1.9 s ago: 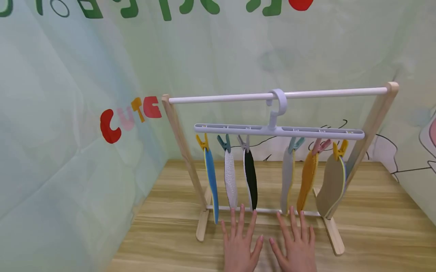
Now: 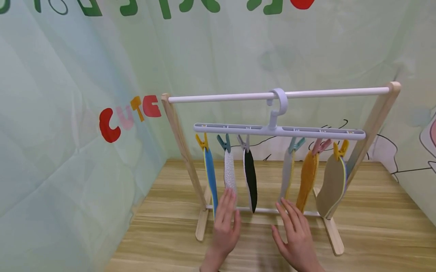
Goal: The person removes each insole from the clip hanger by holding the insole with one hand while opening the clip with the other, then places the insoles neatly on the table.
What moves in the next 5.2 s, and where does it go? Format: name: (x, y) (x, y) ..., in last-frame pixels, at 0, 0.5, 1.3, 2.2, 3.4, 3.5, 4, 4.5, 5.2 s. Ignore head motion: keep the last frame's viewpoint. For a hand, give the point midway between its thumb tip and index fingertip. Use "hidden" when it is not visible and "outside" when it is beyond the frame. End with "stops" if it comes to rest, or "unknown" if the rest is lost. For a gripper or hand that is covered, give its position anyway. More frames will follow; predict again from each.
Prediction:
left hand: (228, 201) (218, 191) (195, 160) (189, 136) (186, 133) (186, 133) (191, 133) stops
right hand: (266, 212) (262, 208) (253, 198) (232, 196) (211, 187) (210, 188) (205, 190) stops

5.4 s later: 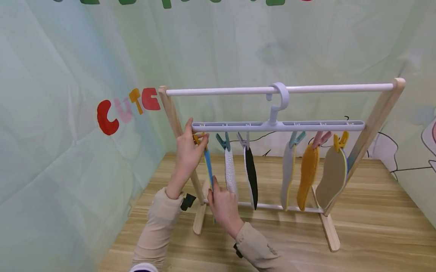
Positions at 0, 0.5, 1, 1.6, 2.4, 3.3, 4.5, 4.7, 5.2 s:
blue and beige insole: (211, 180) (211, 179) (211, 180) (212, 179) (213, 180) (212, 181) (216, 183) (216, 185) (220, 188)
right hand: (204, 182) (204, 182) (205, 182) (206, 182) (207, 184) (206, 183) (210, 184) (210, 186) (213, 188)

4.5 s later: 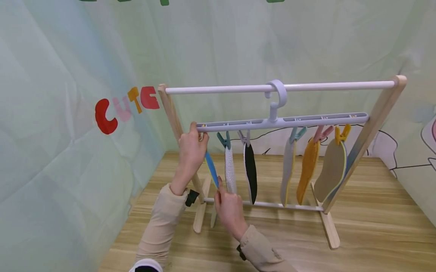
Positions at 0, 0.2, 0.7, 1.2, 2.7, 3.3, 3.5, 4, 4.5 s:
blue and beige insole: (216, 182) (217, 184) (220, 187) (224, 189) (240, 190) (262, 184) (269, 183) (290, 180) (312, 178)
yellow clip: (201, 138) (201, 138) (200, 138) (201, 137) (194, 137) stops
lavender clip hanger: (274, 122) (274, 122) (274, 122) (274, 122) (269, 124) (268, 125) stops
left hand: (196, 130) (196, 130) (196, 130) (195, 129) (188, 122) (186, 121) (186, 121) (184, 122) (183, 124)
right hand: (210, 183) (210, 185) (214, 187) (218, 189) (238, 193) (259, 189) (267, 188) (290, 186) (309, 186)

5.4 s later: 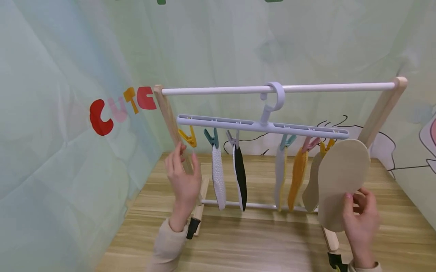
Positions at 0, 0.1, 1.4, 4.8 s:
blue and beige insole: (340, 184) (346, 184) (390, 198) (355, 228)
left hand: (181, 148) (183, 150) (186, 152) (191, 154)
right hand: (339, 190) (345, 191) (394, 201) (357, 214)

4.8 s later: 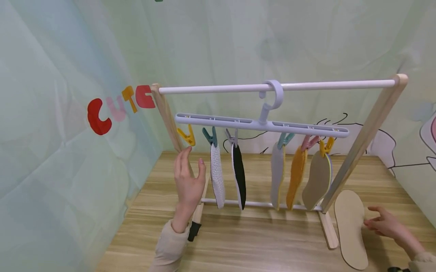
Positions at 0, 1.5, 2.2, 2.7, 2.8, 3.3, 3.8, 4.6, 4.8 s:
left hand: (189, 153) (198, 149) (201, 141) (202, 133) (202, 131) (205, 129) stops
right hand: (357, 212) (345, 190) (300, 186) (260, 185) (253, 186) (224, 191) (214, 188) (218, 184) (219, 184)

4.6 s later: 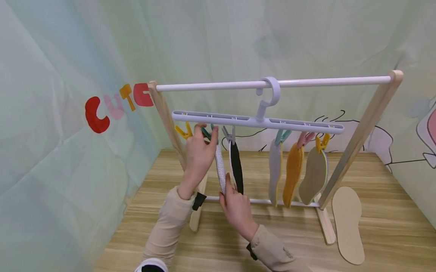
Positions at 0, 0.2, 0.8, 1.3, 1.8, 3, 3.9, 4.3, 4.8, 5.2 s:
white and black insole: (221, 172) (221, 171) (225, 173) (228, 176) (230, 179) (257, 179) (280, 175) (290, 173) (304, 170) (319, 169)
left hand: (205, 127) (205, 127) (207, 129) (208, 130) (207, 129) (203, 125) (202, 126) (208, 136) (212, 144) (215, 148)
right hand: (216, 181) (217, 182) (222, 183) (225, 186) (229, 193) (255, 198) (275, 191) (283, 190) (294, 189) (309, 187)

